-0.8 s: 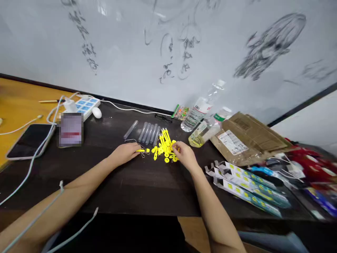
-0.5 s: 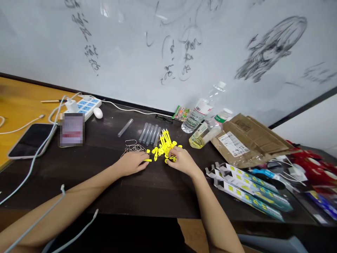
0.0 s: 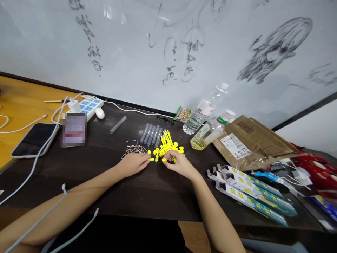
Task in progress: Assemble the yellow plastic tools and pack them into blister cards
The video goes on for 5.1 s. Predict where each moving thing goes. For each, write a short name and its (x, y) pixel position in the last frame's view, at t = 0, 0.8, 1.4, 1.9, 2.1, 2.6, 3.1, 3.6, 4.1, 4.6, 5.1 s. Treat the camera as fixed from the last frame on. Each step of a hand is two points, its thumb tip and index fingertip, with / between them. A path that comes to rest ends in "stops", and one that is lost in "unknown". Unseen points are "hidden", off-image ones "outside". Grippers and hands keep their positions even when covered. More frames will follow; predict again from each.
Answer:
yellow plastic rod with threaded end: (150, 160) (150, 162) (147, 162) (149, 162) (150, 161) (146, 164) (150, 170) (151, 177) (147, 163) (139, 151) (143, 159)
small yellow plastic cap: (164, 160) (156, 161) (154, 162) (154, 161) (154, 161) (155, 166) (156, 170) (156, 179) (154, 162) (143, 148) (149, 157)
left hand: (148, 161)/(148, 162) (149, 163)/(151, 162) (148, 165)/(149, 162) (150, 164)/(151, 164) (151, 164)/(151, 163) (151, 166)/(151, 162) (154, 176)/(159, 168) (154, 182)/(154, 177) (152, 166)/(157, 160) (145, 151)/(145, 148) (149, 160)/(152, 158)
right hand: (165, 162)/(165, 160) (157, 164)/(156, 160) (154, 165)/(155, 160) (155, 162)/(156, 161) (155, 161)/(158, 162) (152, 163)/(155, 166) (167, 151)/(165, 155) (152, 162)/(150, 156) (143, 160)/(146, 162) (153, 156)/(153, 157) (155, 155)/(156, 157)

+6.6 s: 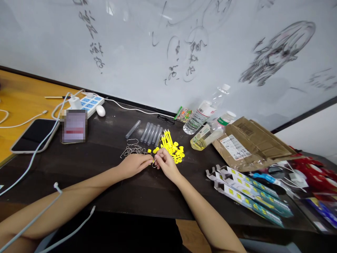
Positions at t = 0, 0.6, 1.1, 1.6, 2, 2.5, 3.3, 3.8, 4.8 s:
yellow plastic rod with threaded end: hidden (149, 161) (145, 166) (139, 170) (139, 170) (143, 167) (145, 164) stops
right hand: (156, 156)/(158, 158) (157, 155)/(159, 157) (155, 157)/(157, 159) (154, 158)/(157, 159) (154, 158)/(157, 160) (154, 159)/(156, 161) (152, 160)/(154, 161) (150, 164)/(150, 168) (152, 164)/(155, 168)

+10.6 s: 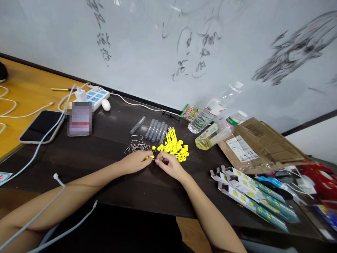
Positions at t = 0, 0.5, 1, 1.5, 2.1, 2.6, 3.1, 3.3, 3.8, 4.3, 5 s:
yellow plastic rod with threaded end: (147, 158) (152, 160) (151, 160) (152, 161) (152, 161) (153, 157) (151, 156) (151, 156) (152, 160) (152, 165) (151, 158)
left hand: (152, 159)/(148, 164) (152, 159)/(149, 166) (151, 160)/(148, 167) (152, 161)/(148, 169) (150, 162)/(148, 168) (151, 159)/(151, 161) (155, 160)/(153, 157) (159, 162)/(151, 161) (155, 167)/(154, 162) (154, 168)/(148, 168) (154, 162)/(153, 155)
right hand: (156, 161)/(158, 163) (157, 161)/(157, 164) (156, 162)/(159, 165) (156, 163)/(158, 166) (155, 161)/(158, 163) (156, 158)/(158, 163) (158, 158)/(158, 164) (157, 160)/(156, 162) (159, 158)/(155, 155) (158, 156)/(158, 158) (156, 162)/(156, 159)

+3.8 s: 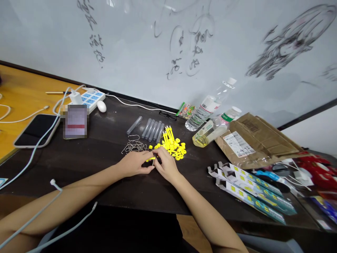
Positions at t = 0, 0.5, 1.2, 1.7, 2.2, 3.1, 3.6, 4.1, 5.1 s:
metal wire hook: hidden (154, 159) hidden hidden hidden (124, 175) (123, 175) (123, 176) (125, 178)
short yellow plastic stick: hidden hidden hidden hidden hidden hidden hidden (183, 150) (158, 155)
left hand: (151, 166)/(151, 161) (151, 168)/(146, 168) (150, 161)/(149, 154) (150, 164)/(151, 152) (148, 144)/(145, 142) (150, 150)/(151, 151) (150, 151)/(151, 152) (150, 151)/(151, 152) (150, 154)/(151, 154)
right hand: (155, 158)/(152, 154) (155, 155)/(155, 157) (153, 161)/(153, 158) (151, 162)/(152, 159) (153, 160)/(152, 164) (182, 154)/(179, 153) (180, 156)/(177, 154) (182, 152)/(181, 152) (157, 156)/(157, 156)

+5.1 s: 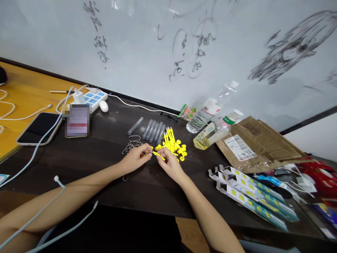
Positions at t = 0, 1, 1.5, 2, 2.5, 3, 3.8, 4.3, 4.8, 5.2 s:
yellow plastic rod with threaded end: hidden (137, 166) (138, 168) (143, 158) (139, 164) (135, 169) (139, 166) (142, 164) (145, 163) (147, 162)
metal wire hook: (125, 178) (127, 183) (128, 184) (129, 180) (129, 183) (129, 186) (129, 184) (131, 179) (131, 180) (131, 182)
left hand: (151, 155)/(152, 154) (154, 155)/(152, 155) (153, 156)/(151, 155) (149, 158)/(150, 159) (152, 158)/(152, 158) (153, 159)/(151, 158) (154, 155)/(153, 152) (154, 158)/(153, 157) (155, 159)/(153, 158) (151, 161)/(151, 161)

